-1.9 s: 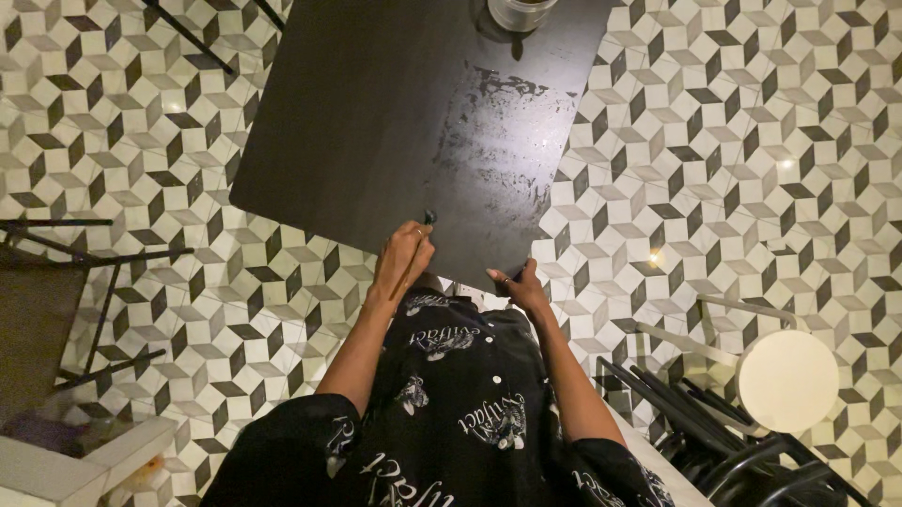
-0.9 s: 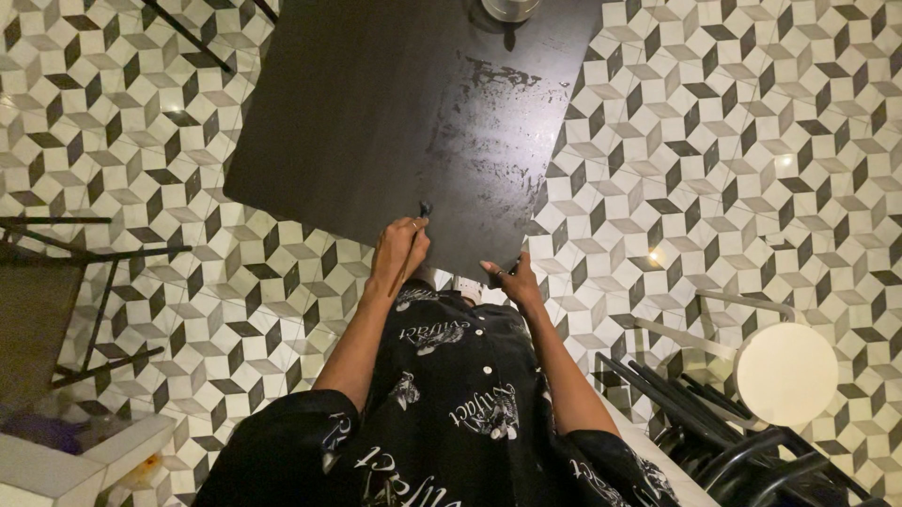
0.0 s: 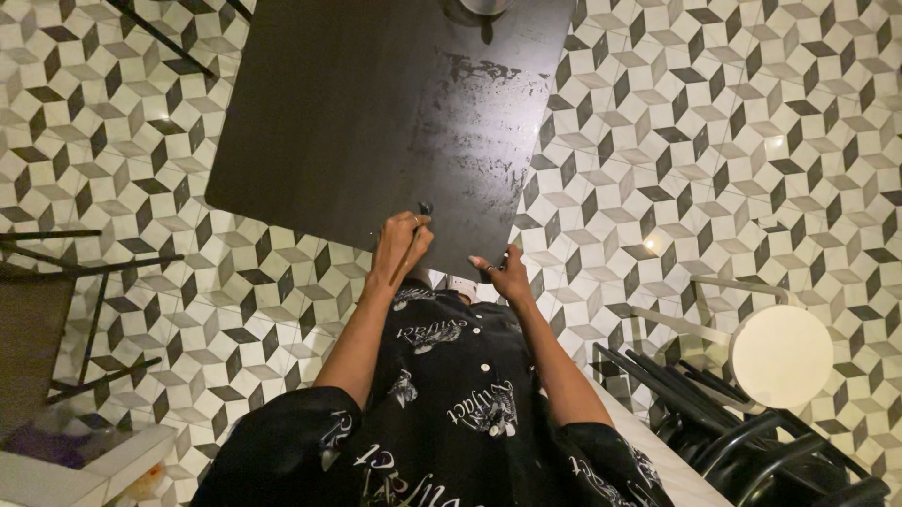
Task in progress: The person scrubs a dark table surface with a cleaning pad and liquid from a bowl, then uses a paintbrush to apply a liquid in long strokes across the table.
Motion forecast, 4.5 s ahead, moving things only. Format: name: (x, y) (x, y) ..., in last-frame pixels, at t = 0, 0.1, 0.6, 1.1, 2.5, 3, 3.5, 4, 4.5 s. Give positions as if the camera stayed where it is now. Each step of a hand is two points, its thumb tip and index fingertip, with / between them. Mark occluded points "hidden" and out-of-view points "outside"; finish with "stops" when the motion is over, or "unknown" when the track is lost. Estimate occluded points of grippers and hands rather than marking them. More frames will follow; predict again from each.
wooden-handled paintbrush with black bristles: (409, 245) (410, 245) (418, 243) (424, 238) (455, 244) (461, 242) (468, 243) (478, 248) (476, 259)
left hand: (423, 231)/(426, 218) (424, 230)/(427, 218) (433, 230)/(436, 220) (436, 229)/(443, 220) (468, 236)/(473, 229) (474, 235)/(478, 232) (482, 240)/(487, 234) (488, 246)/(496, 241) (492, 256)/(497, 252)
right hand: (473, 260)/(497, 250) (474, 261)/(497, 253) (475, 260)/(498, 250) (473, 259)/(495, 247) (477, 261)/(491, 256) (475, 260)/(492, 255) (478, 263)/(492, 253) (477, 274)/(492, 258) (485, 279)/(491, 256)

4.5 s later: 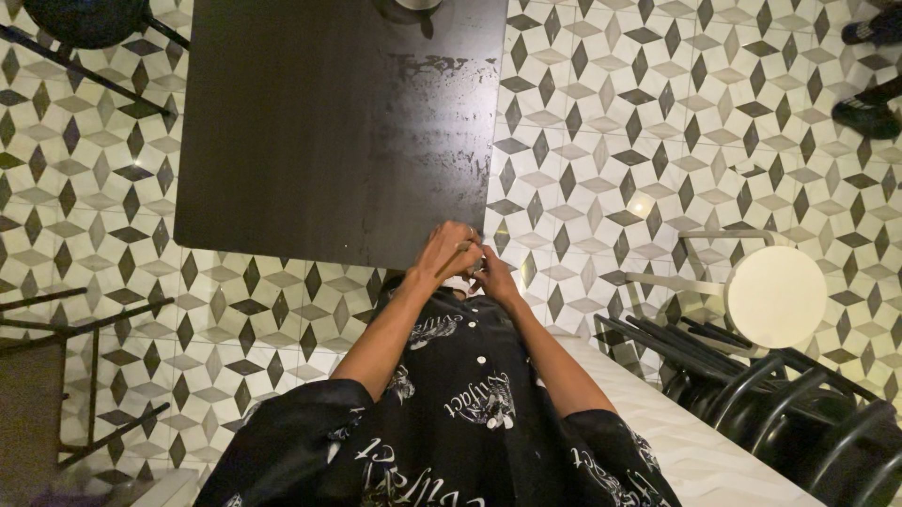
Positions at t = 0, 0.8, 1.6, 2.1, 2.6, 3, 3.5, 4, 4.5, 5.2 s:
wooden-handled paintbrush with black bristles: (455, 253) (454, 276) (411, 304) (361, 300) (376, 307) (364, 301) (360, 301) (361, 272) (365, 285) (374, 282)
left hand: (470, 248)/(475, 244) (465, 278)/(471, 275) (435, 288)/(440, 280) (376, 282)/(378, 274) (386, 283)/(386, 271) (373, 282)/(371, 268) (370, 281)/(370, 268) (372, 250)/(375, 237) (378, 268)/(380, 253) (386, 262)/(389, 247)
right hand: (470, 272)/(472, 248) (489, 267)/(478, 251) (478, 260)/(476, 254) stops

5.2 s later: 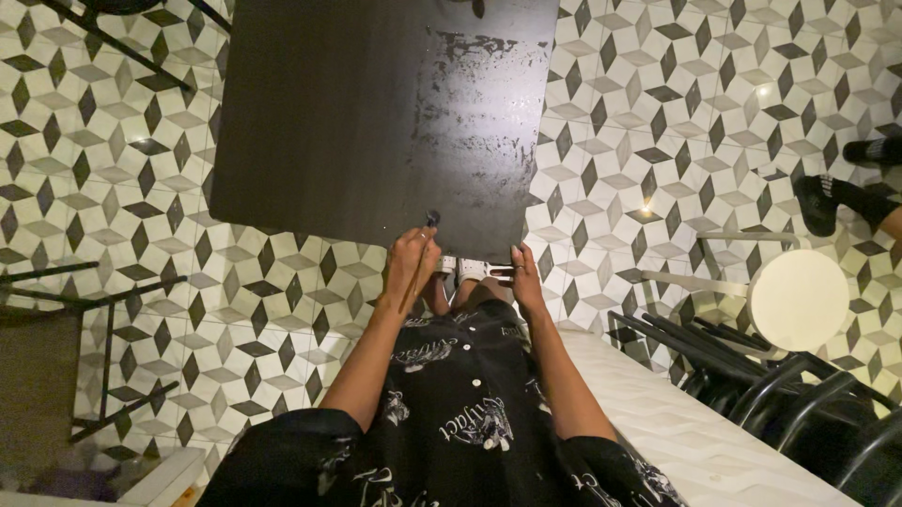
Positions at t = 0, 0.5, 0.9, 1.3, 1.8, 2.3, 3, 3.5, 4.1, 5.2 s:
wooden-handled paintbrush with black bristles: (417, 263) (421, 279) (437, 242) (432, 281) (494, 282) (450, 272) (450, 255) (504, 271) (494, 263) (487, 251)
left hand: (431, 243)/(433, 228) (437, 261)/(438, 251) (453, 220)/(453, 206) (449, 263)/(449, 255) (499, 274)/(499, 263) (452, 262)/(449, 250) (474, 243)/(476, 234) (506, 256)/(506, 245) (494, 246)/(491, 231) (505, 233)/(508, 224)

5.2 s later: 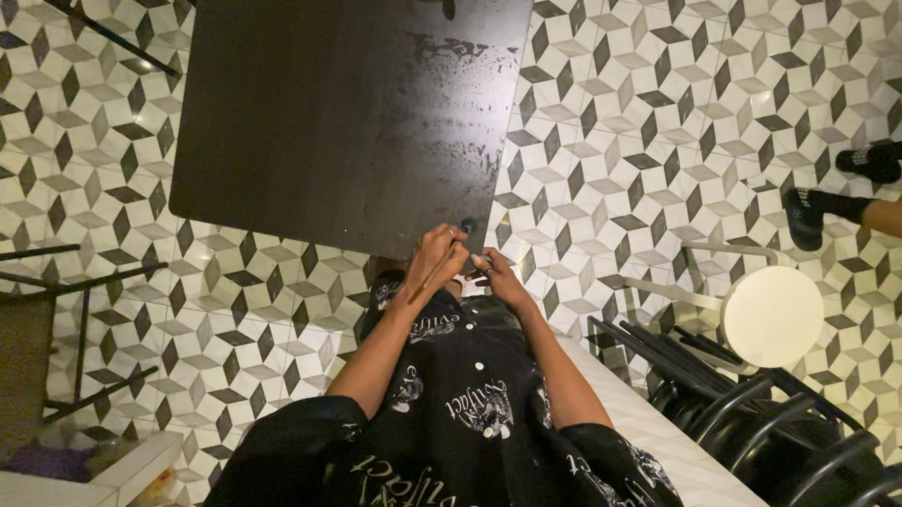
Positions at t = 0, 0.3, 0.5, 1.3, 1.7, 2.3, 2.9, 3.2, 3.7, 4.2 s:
wooden-handled paintbrush with black bristles: (440, 262) (457, 260) (427, 241) (467, 223) (479, 166) (469, 229) (379, 261) (368, 261) (367, 175) (376, 73)
left hand: (457, 245)/(462, 235) (464, 246)/(467, 231) (444, 232)/(449, 223) (472, 206)/(478, 195) (490, 149)/(495, 141) (480, 214)/(486, 204) (392, 238)/(393, 225) (379, 236)/(378, 224) (380, 152)/(381, 140) (391, 47)/(393, 40)
right hand: (476, 259)/(475, 256) (476, 258)/(474, 257) (476, 259)/(476, 260) (476, 259)/(474, 257) (475, 260)/(472, 259) (477, 262)/(475, 257) (479, 258)/(478, 259) (480, 258)/(477, 258) (477, 258)/(474, 255) (479, 259)/(491, 246)

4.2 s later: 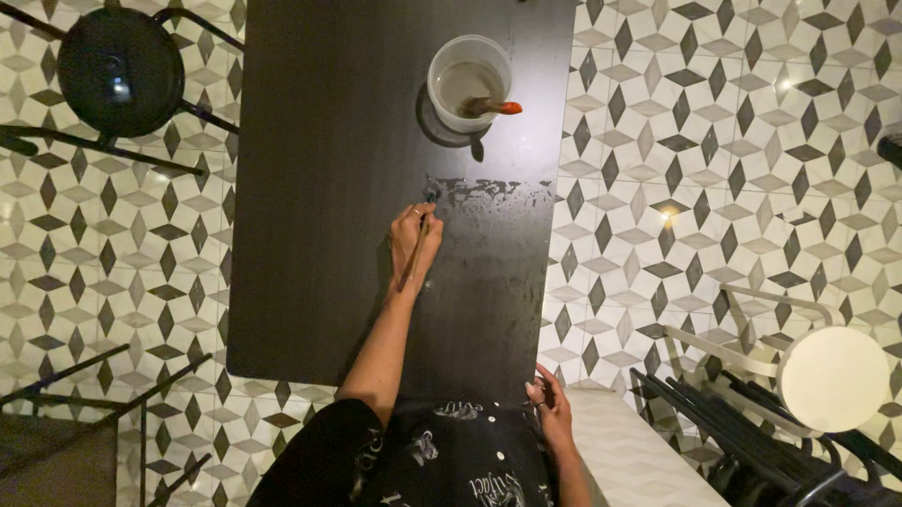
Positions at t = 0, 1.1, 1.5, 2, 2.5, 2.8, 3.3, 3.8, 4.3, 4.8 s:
wooden-handled paintbrush with black bristles: (417, 241) (474, 239) (438, 240) (551, 243) (437, 257) (441, 263) (536, 270) (422, 281) (533, 284) (505, 339)
left hand: (430, 217)/(431, 206) (489, 217)/(489, 204) (440, 222)/(438, 207) (553, 235)/(554, 225) (449, 235)/(449, 223) (450, 239)/(450, 226) (544, 263)/(547, 247) (431, 261)/(431, 247) (536, 271)/(536, 259) (524, 318)/(529, 306)

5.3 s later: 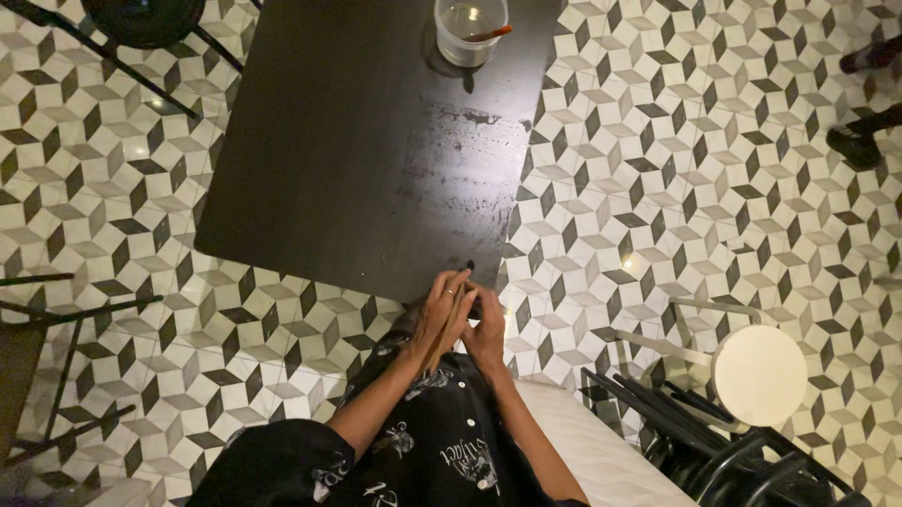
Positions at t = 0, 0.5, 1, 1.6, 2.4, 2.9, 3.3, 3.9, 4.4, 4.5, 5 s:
wooden-handled paintbrush with black bristles: (454, 308) (469, 307) (396, 255) (382, 298) (372, 306) (386, 222) (415, 172) (392, 290) (425, 188) (423, 190) (410, 271)
left hand: (470, 295)/(469, 271) (437, 317)/(432, 279) (354, 251)/(344, 215) (352, 247)/(344, 211) (351, 245)/(346, 209) (361, 210)/(352, 197) (360, 207)/(352, 196) (361, 206)/(353, 196) (362, 208)/(355, 196) (361, 208)/(356, 192) (366, 213)/(361, 188)
right hand: (461, 306)/(469, 283) (449, 287)/(450, 276) (394, 235)/(392, 220) (382, 271)/(380, 254) (372, 278)/(375, 266) (392, 198)/(393, 189) (419, 153)/(420, 144) (396, 261)/(399, 250) (430, 167)/(428, 160) (429, 172)/(427, 161) (415, 247)/(417, 234)

